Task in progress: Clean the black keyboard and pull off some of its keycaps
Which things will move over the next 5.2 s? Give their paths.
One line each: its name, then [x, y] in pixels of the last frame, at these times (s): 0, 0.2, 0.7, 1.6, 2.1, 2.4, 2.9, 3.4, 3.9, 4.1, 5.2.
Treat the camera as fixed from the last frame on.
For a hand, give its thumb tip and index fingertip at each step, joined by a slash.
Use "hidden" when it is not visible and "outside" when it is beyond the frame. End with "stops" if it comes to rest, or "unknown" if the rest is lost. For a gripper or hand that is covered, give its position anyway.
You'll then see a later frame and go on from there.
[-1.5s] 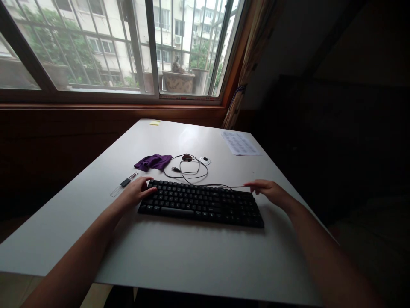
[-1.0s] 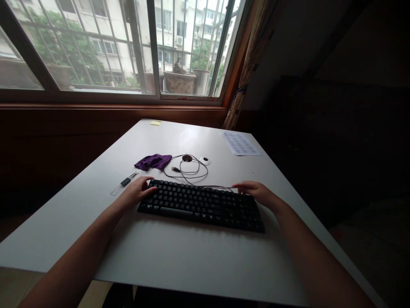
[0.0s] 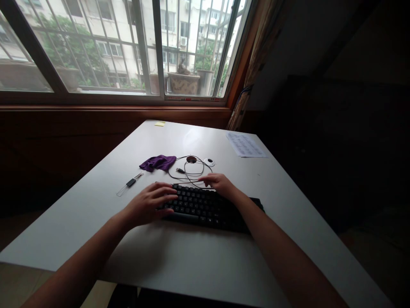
pink-handled toothbrush: [194, 181] [213, 185] [255, 194] [179, 181] [246, 191] [264, 198] [193, 183] [206, 182] [257, 194] [227, 189] [259, 194]
left hand: [172, 211]/[179, 198] [178, 225]/[192, 211] [178, 221]/[192, 210] stops
right hand: [211, 184]/[199, 181] [226, 187]/[214, 185] [266, 196]/[259, 194] [193, 183]/[181, 181] [257, 191]/[248, 191] [276, 201]/[267, 198] [206, 183]/[196, 182] [218, 183]/[208, 181] [270, 196]/[259, 193] [237, 189]/[228, 187] [267, 188]/[262, 185]

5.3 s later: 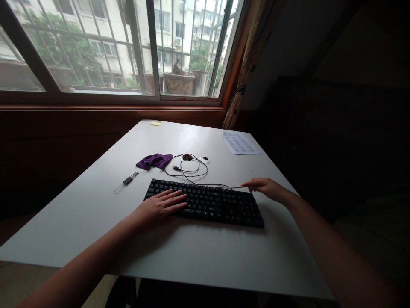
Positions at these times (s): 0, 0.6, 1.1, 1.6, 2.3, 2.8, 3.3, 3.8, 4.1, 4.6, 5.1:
pink-handled toothbrush: [240, 187] [176, 178] [252, 187] [202, 182] [226, 184] [228, 186] [172, 177] [232, 186] [260, 188] [215, 187] [193, 187]
right hand: [246, 182]/[242, 181] [191, 178]/[178, 177] [261, 179]/[253, 179] [214, 183]/[205, 182] [237, 182]/[229, 183] [237, 185]/[229, 186] [184, 177]/[173, 178] [244, 186]/[234, 186] [270, 186]/[263, 188] [227, 189]/[219, 186] [200, 192]/[194, 188]

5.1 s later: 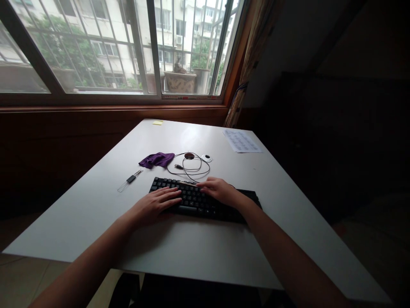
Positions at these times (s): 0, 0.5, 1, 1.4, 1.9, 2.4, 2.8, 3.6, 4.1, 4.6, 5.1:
pink-handled toothbrush: [195, 185] [167, 180] [187, 183] [227, 190] [189, 183] [180, 183] [230, 190] [210, 183] [165, 180] [206, 186] [262, 194]
right hand: [203, 189]/[196, 186] [174, 183]/[168, 180] [198, 186]/[189, 185] [239, 192]/[230, 191] [202, 186]/[191, 183] [194, 185]/[181, 183] [247, 193]/[232, 191] [223, 186]/[212, 181] [177, 184]/[166, 180] [225, 188]/[208, 186] [277, 196]/[266, 194]

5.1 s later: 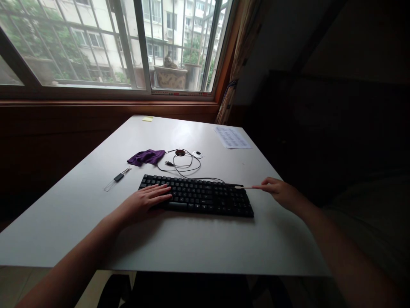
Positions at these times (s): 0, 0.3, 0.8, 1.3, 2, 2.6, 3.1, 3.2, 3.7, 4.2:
pink-handled toothbrush: [250, 187] [235, 181] [164, 177] [175, 179] [242, 185] [183, 177] [160, 177] [168, 178] [223, 185] [238, 182]
right hand: [264, 189]/[253, 188] [245, 185]/[237, 181] [176, 179]/[165, 176] [191, 181]/[177, 180] [259, 186]/[245, 186] [199, 181]/[184, 177] [174, 182]/[162, 179] [183, 181]/[170, 179] [243, 189]/[225, 186] [252, 187]/[241, 182]

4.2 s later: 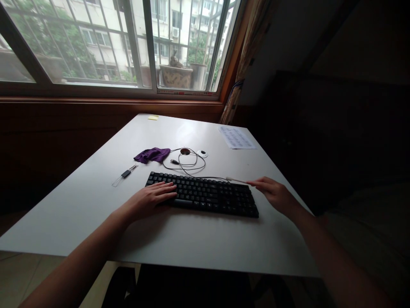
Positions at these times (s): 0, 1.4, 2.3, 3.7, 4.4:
pink-handled toothbrush: [243, 181] [176, 178] [227, 179] [237, 186] [185, 176]
right hand: [258, 187]/[247, 182] [191, 182]/[177, 178] [241, 185]/[229, 180] [258, 190]/[240, 187] [195, 181]/[186, 176]

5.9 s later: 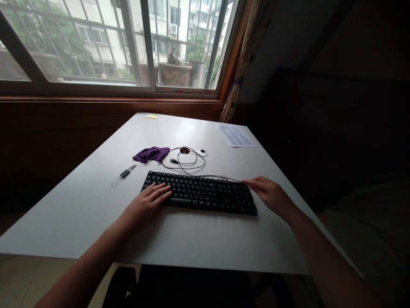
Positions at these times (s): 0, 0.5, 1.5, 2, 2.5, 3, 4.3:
pink-handled toothbrush: [240, 181] [166, 176] [253, 187] [178, 179] [174, 177] [236, 185] [199, 179]
right hand: [252, 185]/[242, 181] [178, 181]/[167, 176] [268, 191]/[257, 187] [192, 182]/[181, 179] [187, 182]/[175, 177] [257, 191]/[239, 186] [217, 185]/[201, 179]

